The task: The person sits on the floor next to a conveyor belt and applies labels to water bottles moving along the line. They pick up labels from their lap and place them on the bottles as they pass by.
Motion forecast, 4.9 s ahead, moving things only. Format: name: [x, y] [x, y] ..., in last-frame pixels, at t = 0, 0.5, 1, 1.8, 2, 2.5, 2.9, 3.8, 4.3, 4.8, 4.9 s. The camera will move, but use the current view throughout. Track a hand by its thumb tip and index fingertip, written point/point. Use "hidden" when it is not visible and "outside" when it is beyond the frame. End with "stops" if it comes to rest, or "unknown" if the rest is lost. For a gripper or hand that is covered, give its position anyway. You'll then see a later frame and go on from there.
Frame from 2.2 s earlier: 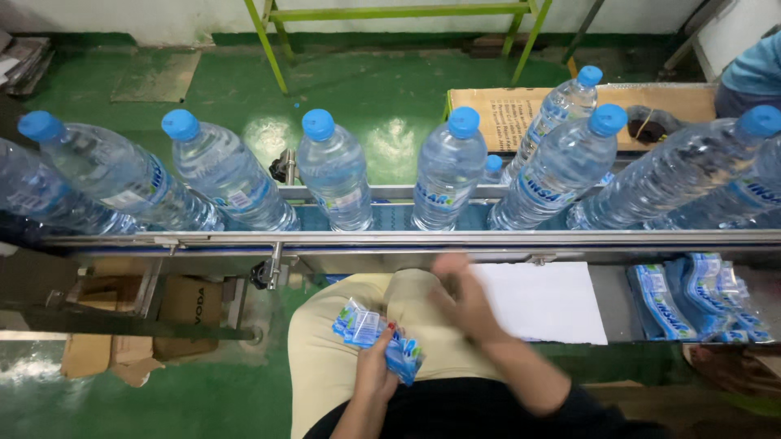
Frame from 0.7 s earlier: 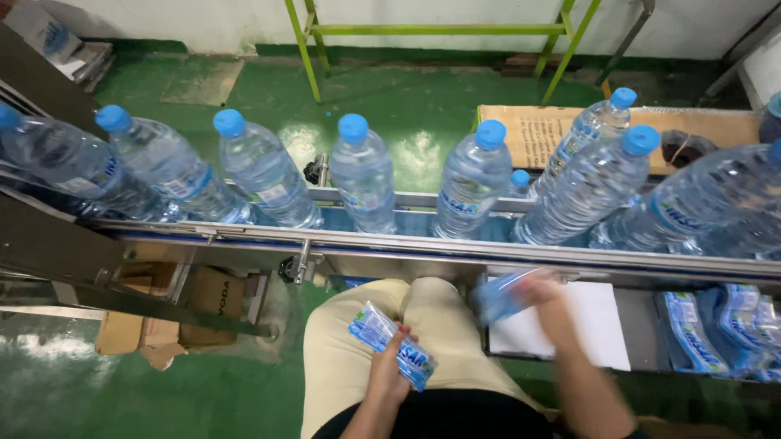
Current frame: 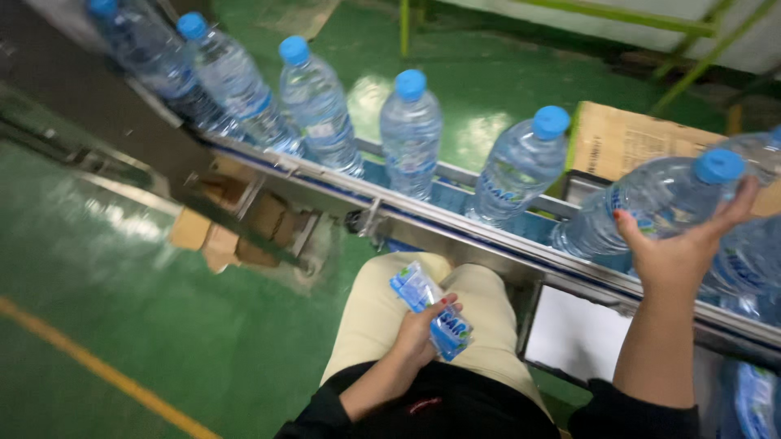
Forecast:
bundle of blue labels: [431, 311] [432, 300] [454, 307] [454, 192] [438, 179] [397, 179] [427, 277] [445, 300] [441, 300] [449, 301] [449, 303]
blue sleeve label: [635, 213] [575, 210] [499, 168] stops
blue sleeve label: hidden hidden hidden hidden outside [744, 138] [685, 185] [525, 154] stops
blue sleeve label: hidden hidden hidden hidden hidden hidden hidden hidden outside [752, 218] [752, 218]
left hand: [446, 304]/[451, 297] [450, 294]/[447, 290] [483, 304]/[474, 301] [501, 212]/[459, 160] [488, 190]/[451, 151] [443, 180]/[406, 150] [448, 274]/[446, 262] [459, 293]/[458, 285] [456, 291]/[453, 285] [468, 296]/[473, 291] [469, 301]/[470, 293]
right hand: [624, 210]/[752, 182] [569, 213]/[694, 197] [473, 324]/[484, 312] unknown

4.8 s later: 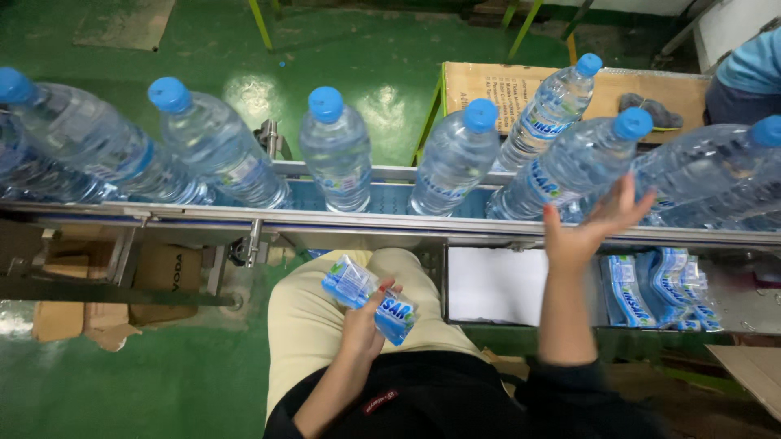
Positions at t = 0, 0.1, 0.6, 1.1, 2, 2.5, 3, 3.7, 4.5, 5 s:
bundle of blue labels: [369, 300] [370, 301] [393, 317] [385, 307] [387, 311] [383, 314] [375, 317] [373, 319] [391, 319] [402, 323]
blue sleeve label: hidden hidden [412, 300] outside [629, 180] [585, 181] stops
blue sleeve label: hidden hidden hidden hidden hidden hidden [508, 273] [582, 263] [535, 260] [526, 261]
left hand: [384, 290]/[389, 281] [388, 292]/[387, 284] [408, 309]/[404, 298] [395, 296]/[398, 292] [401, 308]/[402, 294] [403, 307]/[397, 301] [391, 304]/[387, 295] [388, 301]/[386, 297] [386, 302]/[409, 302] [404, 311]/[403, 300]
right hand: [548, 205]/[647, 200] [517, 244]/[544, 230] [437, 313]/[441, 304] outside [609, 178]/[736, 176] [408, 325]/[414, 315] [562, 272]/[545, 266] [615, 263]/[614, 272] [565, 259]/[564, 270] [553, 258]/[552, 270]

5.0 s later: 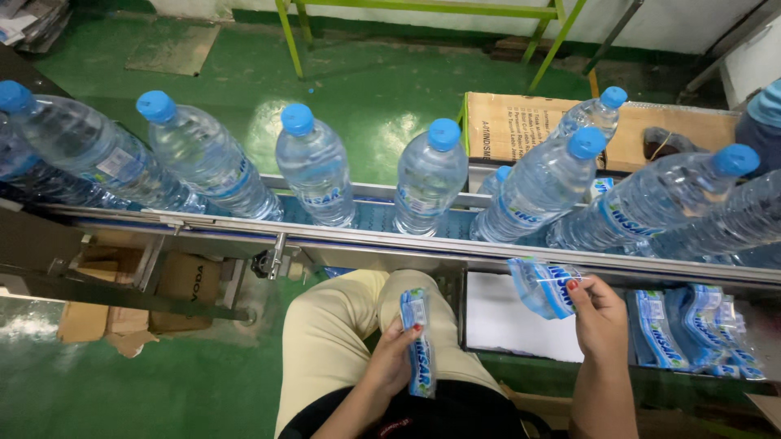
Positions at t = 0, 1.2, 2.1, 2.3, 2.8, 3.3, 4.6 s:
bundle of blue labels: [417, 343] [416, 364] [411, 350] [410, 351] [412, 351] [425, 351] [396, 347]
blue sleeve label: [545, 287] [536, 289] [610, 194] [590, 194] [533, 208] [401, 198] [401, 198]
left hand: [420, 330]/[419, 319] [406, 343]/[442, 340] [414, 331]/[424, 322] [414, 334]/[425, 324] [425, 344]/[426, 325] [448, 343]/[433, 330] [401, 328]/[403, 313]
right hand: [574, 284]/[573, 297] [567, 283]/[568, 298] [594, 195]/[694, 166] [573, 195]/[690, 178] [520, 217]/[612, 175] [451, 382]/[468, 349] [727, 181]/[736, 192]

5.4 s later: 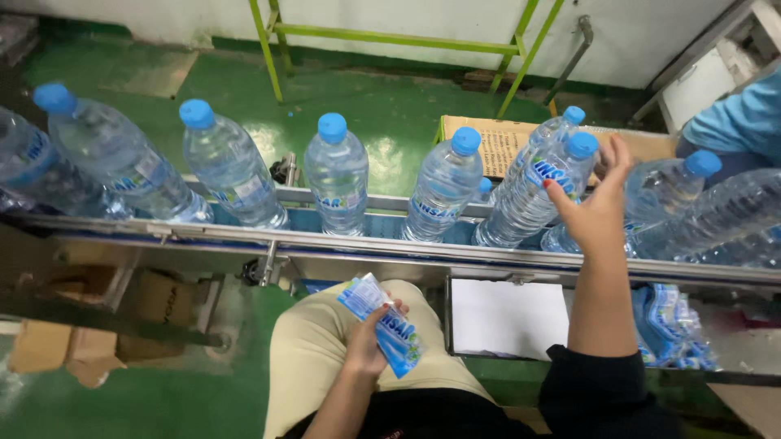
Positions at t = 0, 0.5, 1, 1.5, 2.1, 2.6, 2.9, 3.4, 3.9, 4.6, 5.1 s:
bundle of blue labels: [381, 323] [407, 352] [404, 342] [392, 336] [393, 343] [392, 342] [394, 340] [403, 328] [403, 327] [401, 327] [398, 333]
blue sleeve label: [553, 174] [497, 185] [459, 203] [63, 171] stops
blue sleeve label: hidden hidden hidden hidden [422, 321] [644, 178] [540, 193] [290, 199] stops
left hand: [388, 306]/[389, 297] [415, 333]/[418, 325] [412, 329]/[416, 316] [406, 321]/[399, 314] [406, 324]/[396, 317] [403, 322]/[399, 316] [403, 321]/[402, 317] [407, 313]/[407, 303] [415, 317]/[409, 305] [410, 314]/[403, 303] [413, 317]/[409, 314]
right hand: [555, 181]/[611, 142] [510, 180]/[570, 140] [456, 201]/[525, 150] [426, 323]/[439, 291] [445, 316]/[446, 317] [668, 185]/[659, 190] [553, 179]/[607, 153] [404, 260]/[419, 260] [450, 317]/[452, 266] [428, 324]/[429, 320] [425, 336]/[427, 326]

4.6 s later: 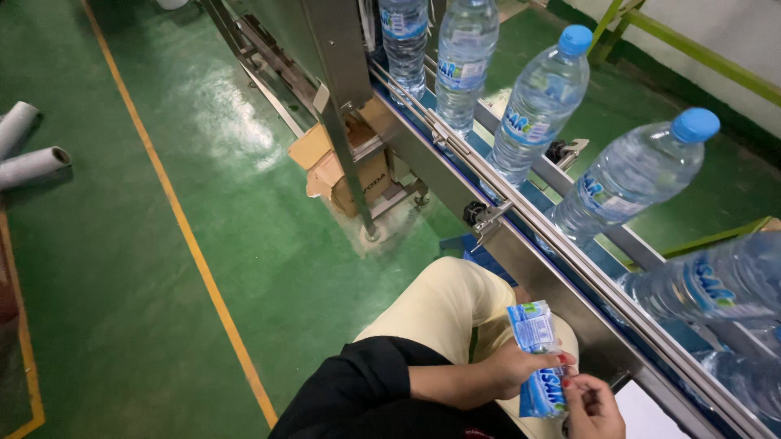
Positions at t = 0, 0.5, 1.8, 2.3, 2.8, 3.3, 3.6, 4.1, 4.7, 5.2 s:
bundle of blue labels: [538, 359] [531, 361] [513, 354] [512, 355] [505, 349] [503, 354] [501, 346] [505, 347] [512, 354] [514, 355]
blue sleeve label: hidden hidden hidden hidden hidden [571, 365] outside outside outside outside
left hand: [559, 358]/[559, 343] [560, 363]/[557, 357] [537, 347]/[534, 335] [535, 349]/[534, 336] [532, 345]/[525, 333] [529, 348]/[526, 339] [524, 335]/[520, 331] [527, 336]/[523, 333] [536, 353]/[536, 338] [534, 357]/[530, 348]
right hand: [567, 383]/[571, 381] [554, 388]/[563, 383] outside [761, 322]/outside [699, 350]/outside [557, 390]/[555, 385] outside outside outside [550, 382]/[552, 378]

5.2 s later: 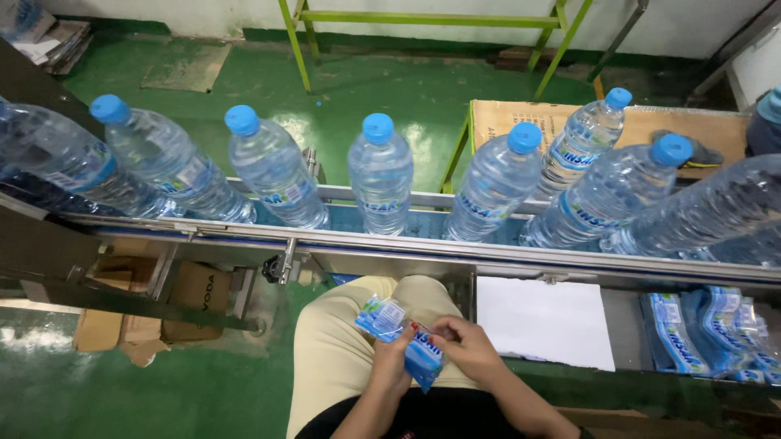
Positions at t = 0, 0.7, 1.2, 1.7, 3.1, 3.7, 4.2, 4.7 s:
blue sleeve label: hidden [443, 304] [705, 158] [583, 205] [449, 212] stops
right hand: [431, 339]/[431, 334] [480, 313]/[473, 310] [722, 176]/[721, 180] [575, 196]/[679, 165] [436, 337]/[446, 296] [524, 258]/[596, 233] [432, 342]/[429, 335] [533, 290]/[530, 288]

